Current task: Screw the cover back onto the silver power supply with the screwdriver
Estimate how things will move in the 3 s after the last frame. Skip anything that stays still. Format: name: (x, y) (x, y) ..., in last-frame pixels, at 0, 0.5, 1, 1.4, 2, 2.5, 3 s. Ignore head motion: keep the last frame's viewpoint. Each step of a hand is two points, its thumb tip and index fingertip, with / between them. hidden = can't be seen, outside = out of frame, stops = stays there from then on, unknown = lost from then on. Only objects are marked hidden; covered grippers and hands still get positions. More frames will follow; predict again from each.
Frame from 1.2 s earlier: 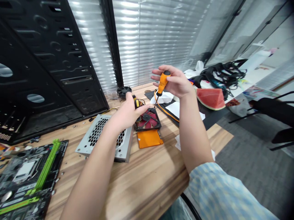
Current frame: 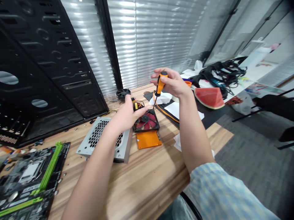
left hand: (149, 107)/(137, 102) (146, 109)/(136, 102) (146, 108)/(136, 103) (146, 109)/(137, 102) (143, 109)/(135, 102) stops
right hand: (160, 79)/(156, 72) (157, 72)/(158, 73) (159, 82)/(158, 79) (150, 72)/(157, 77) (151, 70)/(155, 74) (157, 68)/(162, 76) (155, 69)/(161, 76)

